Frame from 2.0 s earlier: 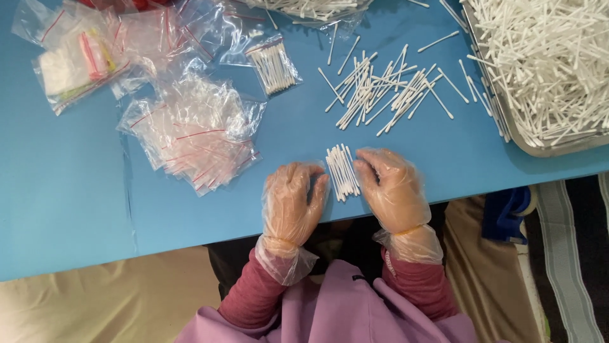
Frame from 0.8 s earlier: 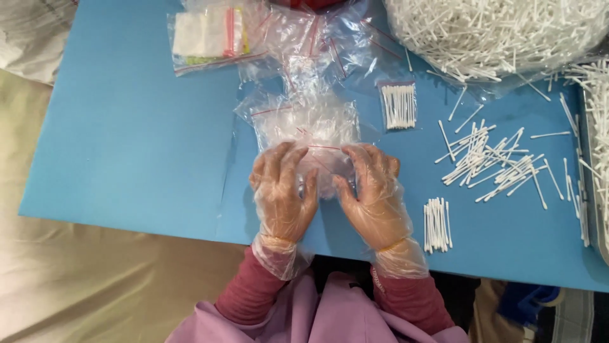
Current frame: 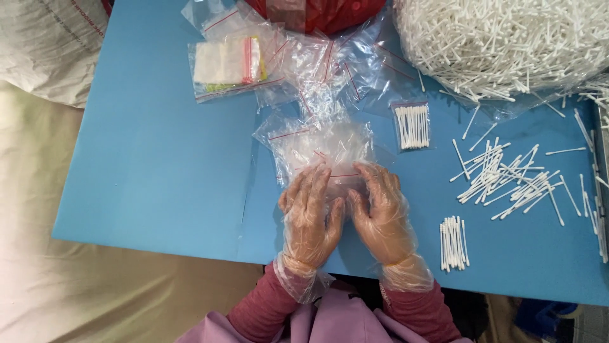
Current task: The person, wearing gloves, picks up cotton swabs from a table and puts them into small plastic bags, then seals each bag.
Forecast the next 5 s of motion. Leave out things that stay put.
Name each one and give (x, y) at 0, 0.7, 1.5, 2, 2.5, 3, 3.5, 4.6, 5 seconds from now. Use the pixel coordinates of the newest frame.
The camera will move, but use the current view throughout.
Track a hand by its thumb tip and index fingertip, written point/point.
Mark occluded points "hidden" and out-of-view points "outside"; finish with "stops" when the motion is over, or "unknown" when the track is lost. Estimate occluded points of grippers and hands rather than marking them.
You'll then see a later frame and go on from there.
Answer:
small clear zip bag with red seal: (341, 187) (351, 196) (413, 258) (477, 277) (457, 284) (465, 273) (459, 274) (464, 277) (455, 273)
left hand: (343, 197)/(331, 166) (350, 207)/(341, 180) (405, 288)/(415, 277) (426, 280)/(423, 240) (411, 256)/(408, 272) (425, 266)/(419, 273) (418, 267)/(414, 274) (479, 272)/(501, 270) (477, 267)/(486, 251)
right hand: (350, 191)/(352, 165) (357, 200)/(361, 185) (430, 280)/(438, 270) (507, 294)/(536, 293) (494, 287)/(520, 289) (516, 282)/(547, 274) (504, 291)/(481, 297) (480, 281)/(480, 290) (509, 289)/(516, 275)

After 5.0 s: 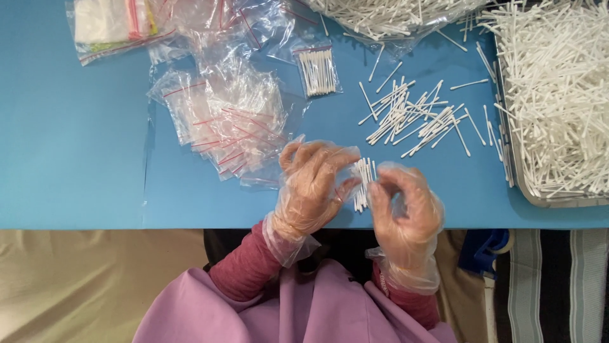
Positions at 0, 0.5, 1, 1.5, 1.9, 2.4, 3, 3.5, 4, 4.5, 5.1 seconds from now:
small clear zip bag with red seal: (341, 179) (339, 181) (339, 182) (335, 197) (343, 198) (345, 195) (349, 194) (337, 196) (336, 186) (331, 185) (350, 197)
white cotton swab: hidden hidden hidden hidden (376, 183) (372, 180) (386, 200) hidden hidden hidden hidden
white cotton swab: hidden hidden hidden hidden hidden hidden hidden hidden hidden (393, 187) (387, 202)
left hand: (364, 174)/(364, 154) (363, 173)/(365, 162) (359, 179)/(366, 165) (365, 203)/(348, 183) (374, 210)/(353, 181) (374, 207)/(352, 174) (378, 209)/(358, 173) (365, 198)/(351, 177) (361, 186)/(347, 172) (351, 177)/(343, 170) (367, 183)/(363, 178)
right hand: (377, 181)/(380, 166) (331, 196)/(339, 189) (333, 199)/(340, 195) (404, 178)/(404, 175) (379, 174)/(385, 176) (382, 168)/(383, 174) (393, 199)/(412, 202) (382, 176)/(384, 174) (360, 171)/(371, 172) (392, 169)/(400, 161) (399, 202)/(419, 213)

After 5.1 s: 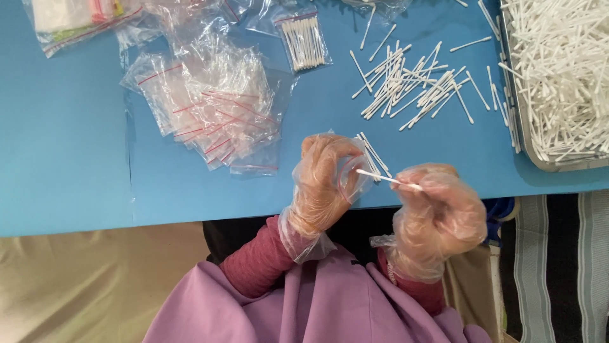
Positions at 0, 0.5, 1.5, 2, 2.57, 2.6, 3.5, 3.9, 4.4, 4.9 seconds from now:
small clear zip bag with red seal: (348, 175) (322, 163) (330, 168) (350, 176) (320, 164) (320, 164) (338, 169) (345, 173) (335, 169) (336, 172)
white cotton swab: hidden hidden (390, 145) (393, 181) hidden hidden hidden hidden hidden hidden
white cotton swab: hidden hidden hidden hidden hidden hidden (389, 145) (418, 184) hidden hidden
left hand: (366, 160)/(361, 155) (337, 148)/(333, 141) (344, 154)/(341, 147) (368, 163)/(361, 154) (341, 151)/(329, 143) (341, 151)/(329, 142) (353, 157)/(347, 148) (359, 160)/(353, 152) (350, 156)/(346, 150) (349, 160)/(345, 154)
right hand: (401, 178)/(423, 188) (388, 142)/(388, 142) (389, 146)/(392, 144) (409, 180)/(426, 184) (374, 146)/(384, 143) (370, 146)/(383, 142) (388, 145)/(393, 150) (434, 185)/(453, 179) (396, 146)/(393, 148) (380, 138)/(381, 147)

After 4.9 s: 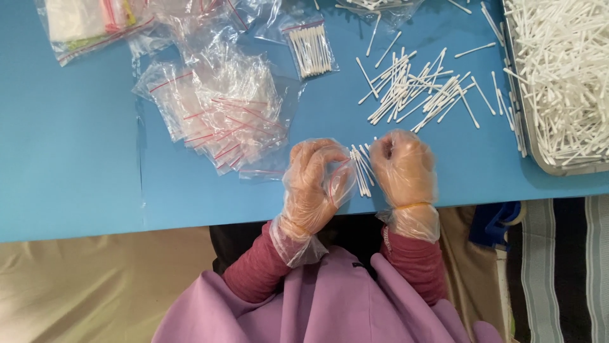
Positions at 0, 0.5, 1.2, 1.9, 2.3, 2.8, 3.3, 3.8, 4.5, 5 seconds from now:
small clear zip bag with red seal: (337, 177) (344, 177) (355, 179) (337, 176) (341, 178) (351, 182) (328, 172) (333, 171) (338, 177) (327, 174)
white cotton swab: (377, 147) (402, 141) hidden hidden hidden hidden hidden hidden hidden hidden
white cotton swab: hidden hidden hidden (385, 150) (404, 147) (372, 175) hidden hidden hidden hidden
white cotton swab: hidden hidden hidden hidden hidden hidden (382, 157) (405, 148) hidden hidden
left hand: (350, 165)/(346, 159) (356, 165)/(353, 158) (380, 173)/(361, 158) (363, 167)/(343, 155) (368, 171)/(349, 157) (373, 173)/(362, 160) (356, 162)/(336, 150) (359, 162)/(342, 150) (363, 169)/(347, 155) (351, 165)/(336, 153)
right hand: (382, 143)/(384, 152) (406, 140)/(403, 140) (386, 169)/(391, 160) (385, 154)/(388, 153) (402, 154)/(412, 133) (365, 172)/(378, 170) (377, 162)/(393, 154) (406, 151)/(413, 144) (377, 170)/(382, 152) (374, 152)/(381, 154)

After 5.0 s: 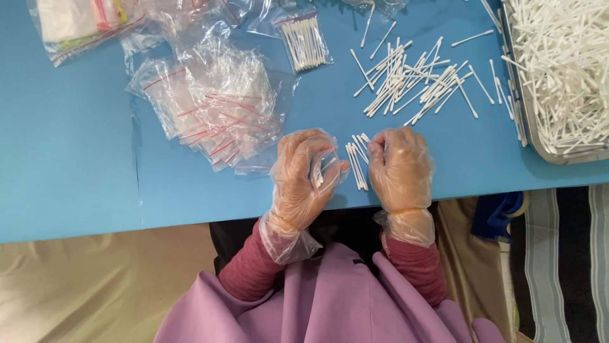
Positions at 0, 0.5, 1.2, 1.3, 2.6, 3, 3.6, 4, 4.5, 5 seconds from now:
small clear zip bag with red seal: (324, 171) (329, 172) (335, 176) (328, 173) (338, 178) (322, 169) (326, 171) (335, 172) (339, 175) (322, 175)
white cotton swab: hidden (398, 139) (341, 178) hidden hidden hidden hidden hidden hidden hidden
white cotton swab: hidden (376, 143) (376, 143) (376, 143) (346, 178) hidden hidden hidden hidden hidden
white cotton swab: hidden hidden hidden hidden hidden hidden (369, 143) (413, 148) (350, 179) hidden
white cotton swab: hidden hidden hidden hidden hidden hidden hidden (375, 146) (375, 146) (358, 143)
left hand: (347, 160)/(331, 148) (355, 161)/(337, 151) (354, 163)/(347, 151) (353, 162)/(338, 150) (362, 165)/(352, 153) (343, 155)/(330, 146) (348, 158)/(334, 148) (355, 159)/(345, 151) (360, 162)/(350, 152) (346, 159)/(333, 154)
right hand: (373, 147)/(379, 149) (398, 147)/(407, 122) (347, 177)/(351, 171) (378, 151)/(376, 142) (347, 170)/(347, 170) (366, 154)/(377, 150) (370, 148)/(376, 149) (412, 146)/(432, 125) (363, 186)/(363, 180) (358, 144)/(365, 146)

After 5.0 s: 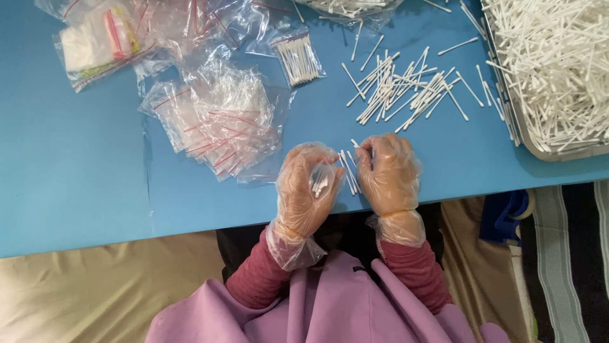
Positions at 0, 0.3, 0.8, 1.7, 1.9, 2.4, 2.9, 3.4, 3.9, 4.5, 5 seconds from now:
small clear zip bag with red seal: (322, 180) (323, 178) (328, 178) (336, 179) (342, 180) (330, 178) (326, 179) (337, 183) (316, 178) (327, 181) (337, 183)
white cotton swab: (360, 151) (365, 146) (367, 148) (404, 169) (363, 188) hidden hidden hidden hidden hidden hidden
white cotton swab: hidden (364, 164) (364, 164) (364, 164) (364, 164) (364, 164) (366, 153) (336, 176) hidden hidden hidden
white cotton swab: hidden hidden hidden hidden hidden (355, 168) (355, 168) (355, 168) (355, 168) (393, 152) (351, 183)
left hand: (344, 165)/(331, 160) (340, 164)/(333, 152) (336, 161)/(337, 164) (375, 182)/(343, 162) (375, 181)/(348, 163) (364, 176)/(337, 162) (358, 174)/(332, 160) (363, 178)/(349, 165) (344, 170)/(322, 158) (355, 175)/(335, 163) (362, 178)/(352, 164)
right hand: (359, 152)/(366, 153) (366, 151)/(371, 150) (369, 152)/(371, 143) (425, 167)/(437, 165) (366, 185)/(373, 188) (371, 160)/(374, 154) (377, 151)/(376, 152) (352, 178)/(362, 183) (354, 165)/(364, 163) (390, 149)/(398, 135) (349, 179)/(356, 181)

